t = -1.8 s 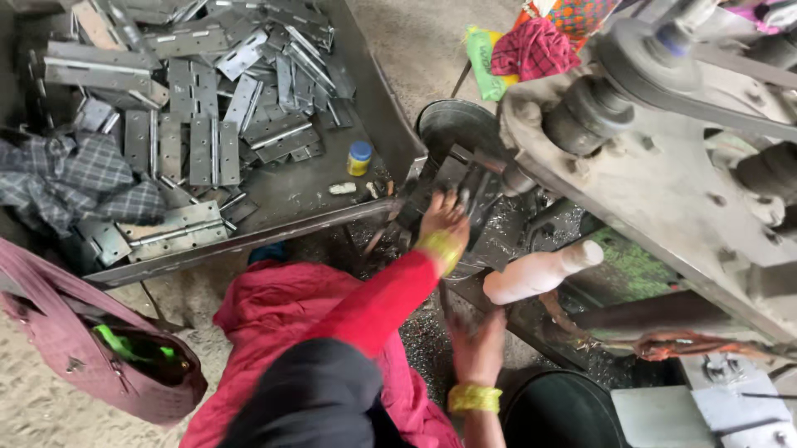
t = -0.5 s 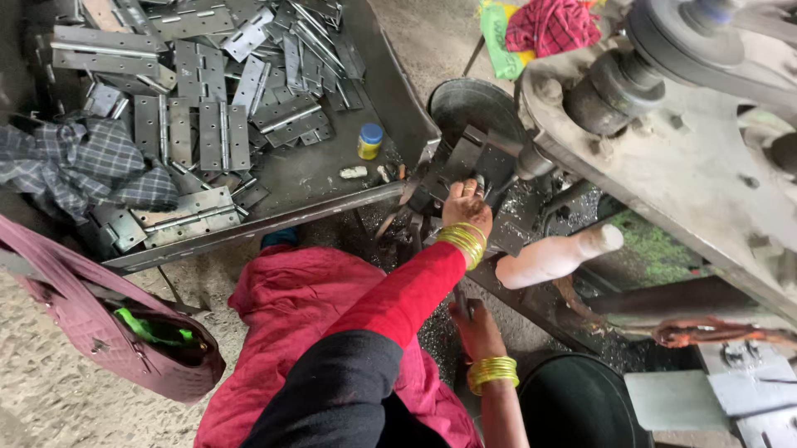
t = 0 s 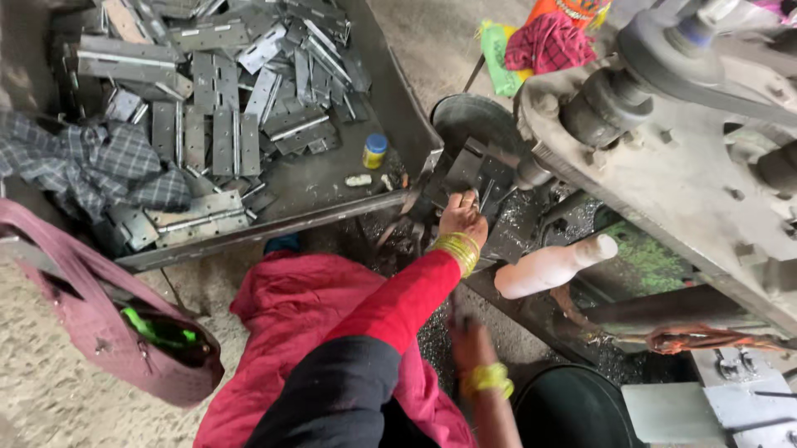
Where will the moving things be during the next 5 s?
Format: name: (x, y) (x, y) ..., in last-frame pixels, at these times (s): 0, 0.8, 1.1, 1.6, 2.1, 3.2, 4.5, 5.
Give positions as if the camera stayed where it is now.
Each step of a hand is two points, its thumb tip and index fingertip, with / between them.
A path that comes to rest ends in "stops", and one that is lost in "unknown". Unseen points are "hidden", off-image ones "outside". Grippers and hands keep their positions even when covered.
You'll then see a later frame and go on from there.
metal machine lever: (456, 305) (451, 309) (452, 302) (457, 305) (459, 298) (474, 282) (445, 305) (450, 314)
steel butt hinge: (486, 193) (487, 183) (483, 172) hidden hidden hidden hidden hidden
steel butt hinge: (299, 128) (299, 128) (299, 128) (299, 128) (301, 147) (483, 172) (485, 176) (490, 170)
left hand: (471, 228)/(468, 220) (467, 214)/(468, 206) (464, 207)/(464, 196) (433, 207)/(435, 191) (279, 163)/(269, 159) (469, 239)/(472, 230) (476, 203)/(474, 190) (480, 195)/(481, 175)
right hand: (444, 330)/(447, 333) (440, 327)/(447, 335) (443, 329)/(450, 335) (469, 319)/(495, 309) (504, 283)/(528, 276) (487, 268)/(502, 262) (446, 331)/(451, 332) (435, 333)/(445, 335)

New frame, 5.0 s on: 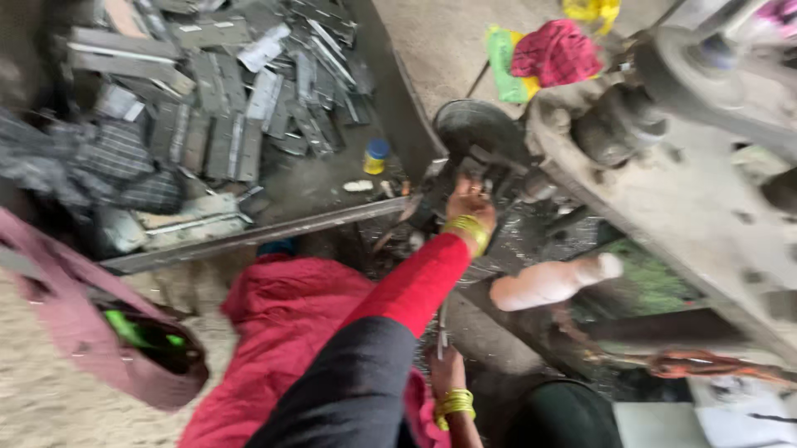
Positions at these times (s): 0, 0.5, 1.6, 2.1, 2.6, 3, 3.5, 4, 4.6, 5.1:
metal machine lever: (442, 324) (464, 318) (447, 313) (433, 330) (441, 328) (449, 325) (443, 317) (444, 324) (433, 331) (441, 314)
steel butt hinge: (489, 183) hidden (463, 200) (471, 192) (472, 188) hidden hidden hidden hidden hidden
steel butt hinge: (234, 151) (234, 151) (234, 151) (234, 151) (234, 151) (234, 151) (358, 209) (466, 205) (467, 204) (473, 196)
left hand: (478, 206)/(479, 186) (484, 249)/(492, 236) (451, 235)/(461, 222) (459, 232)/(467, 220) (463, 228)/(468, 216) (306, 194)/(308, 183) (346, 189)/(349, 184) (445, 267)/(445, 256) (450, 247)/(453, 241) (464, 222)/(473, 215)
right hand: (426, 343)/(436, 345) (492, 294)/(510, 286) (433, 337)/(442, 345) (433, 338)/(442, 342) (421, 340)/(428, 343) (481, 305)/(491, 301) (472, 302)/(480, 296) (453, 309)/(468, 306) (430, 347)/(436, 354) (428, 338)/(437, 351)

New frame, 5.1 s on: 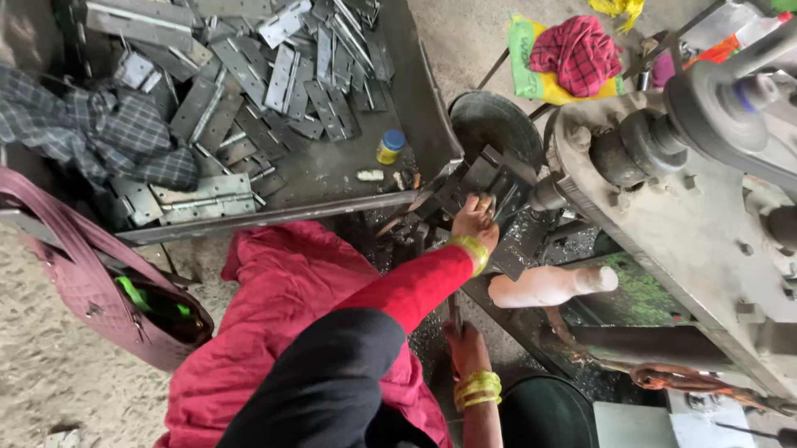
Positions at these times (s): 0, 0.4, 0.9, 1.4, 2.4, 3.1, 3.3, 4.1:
metal machine lever: (453, 309) (448, 312) (459, 310) (462, 323) (442, 315) (440, 322) (449, 316) (448, 311)
steel butt hinge: (501, 195) (497, 191) (487, 207) (500, 208) (490, 210) (498, 196) (496, 192) hidden
steel butt hinge: (267, 132) (267, 132) (267, 132) (267, 132) (267, 132) (267, 132) (267, 132) (237, 132)
left hand: (487, 220)/(496, 213) (482, 220)/(483, 203) (465, 246)/(465, 224) (492, 247)/(493, 236) (468, 242)/(467, 236) (482, 226)/(489, 215) (478, 207)/(482, 195) (314, 173)/(315, 159)
right hand: (439, 332)/(446, 345) (433, 337)/(438, 349) (477, 308)/(511, 303) (462, 315)/(482, 309) (438, 331)/(443, 336) (437, 335)/(441, 343) (438, 339)/(439, 348) (435, 333)/(436, 339)

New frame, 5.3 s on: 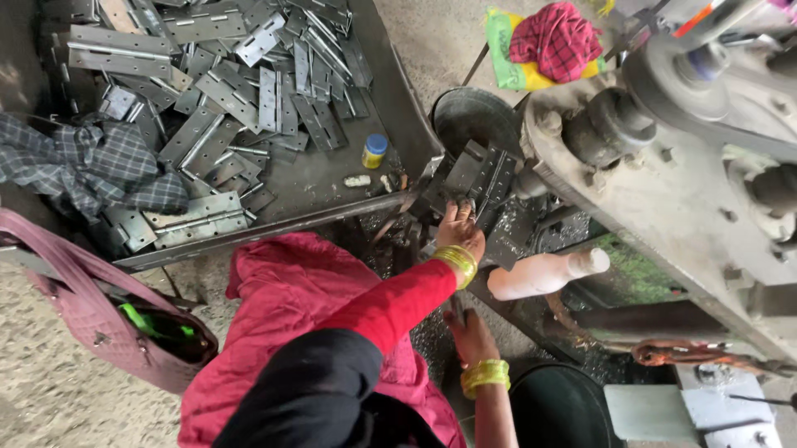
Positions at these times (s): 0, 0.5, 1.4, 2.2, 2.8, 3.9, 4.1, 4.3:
metal machine lever: (456, 307) (443, 320) (445, 322) (451, 315) (463, 318) (445, 313) (439, 313) (440, 322)
steel butt hinge: (491, 184) (492, 192) (497, 186) (488, 182) (484, 220) (492, 203) (480, 206) (489, 195)
left hand: (473, 246)/(468, 233) (463, 250)/(465, 237) (473, 232)/(465, 221) (478, 226)/(480, 207) (464, 266)/(468, 243) (473, 244)/(470, 239) (465, 243)/(465, 235) (471, 231)/(471, 227)
right hand: (451, 320)/(462, 332) (431, 334)/(437, 343) (436, 330)/(441, 336) (441, 336)/(447, 340) (489, 301)/(503, 295) (433, 330)/(441, 331) stops

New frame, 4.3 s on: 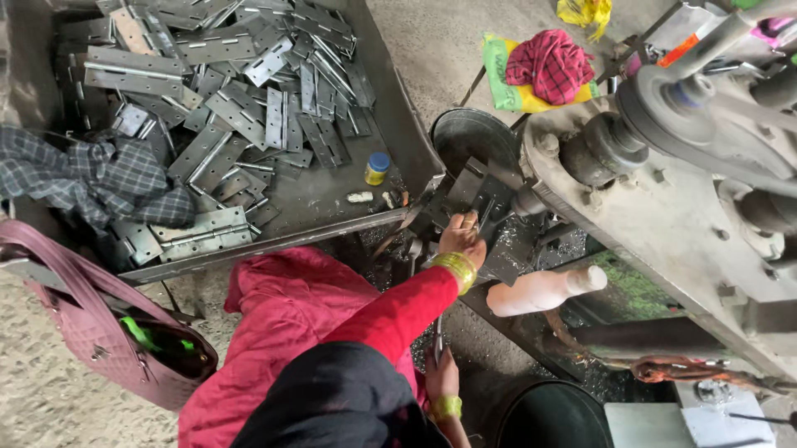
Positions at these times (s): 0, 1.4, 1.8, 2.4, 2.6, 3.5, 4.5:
metal machine lever: (438, 336) (468, 339) (469, 335) (471, 327) (472, 324) (464, 331) (442, 336)
steel butt hinge: hidden hidden hidden hidden (305, 166) (489, 223) (491, 222)
steel butt hinge: (238, 115) (238, 115) (239, 118) (257, 128) stops
left hand: (470, 246)/(469, 242) (291, 151)/(288, 145) (284, 139)/(277, 137) (291, 168)/(289, 164) (288, 164)/(289, 163) (460, 282)/(457, 265) (460, 269)/(468, 253)

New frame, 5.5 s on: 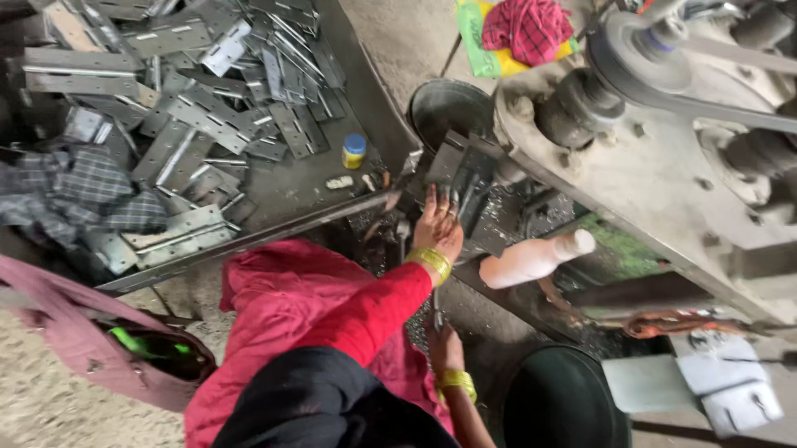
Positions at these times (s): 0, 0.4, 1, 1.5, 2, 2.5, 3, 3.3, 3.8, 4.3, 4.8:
metal machine lever: (436, 305) (441, 309) (444, 301) (421, 297) (433, 287) (440, 304) (431, 318) (431, 312) (434, 306) (445, 304) (451, 313)
steel butt hinge: (468, 187) (477, 184) (475, 180) (430, 208) (442, 192) (455, 193) (466, 211) (467, 192) (470, 182) (480, 176) hidden
left hand: (449, 226)/(459, 205) (446, 229)/(456, 202) (462, 207)/(462, 190) (405, 242)/(417, 218) (440, 225)/(441, 210) (440, 244)/(437, 228) (449, 245)/(450, 225) (452, 226)/(448, 207) (459, 212)/(458, 190) (459, 208)/(457, 191) (426, 216)/(426, 194)
right hand: (439, 322)/(445, 330) (435, 322)/(441, 328) (442, 335)/(446, 335) (440, 307)/(461, 293) (426, 300)/(445, 295) (432, 317)/(441, 304) (425, 335)/(431, 339) (427, 330)/(434, 339) (436, 323)/(438, 332) (438, 326)/(441, 338) (464, 325)/(476, 320)

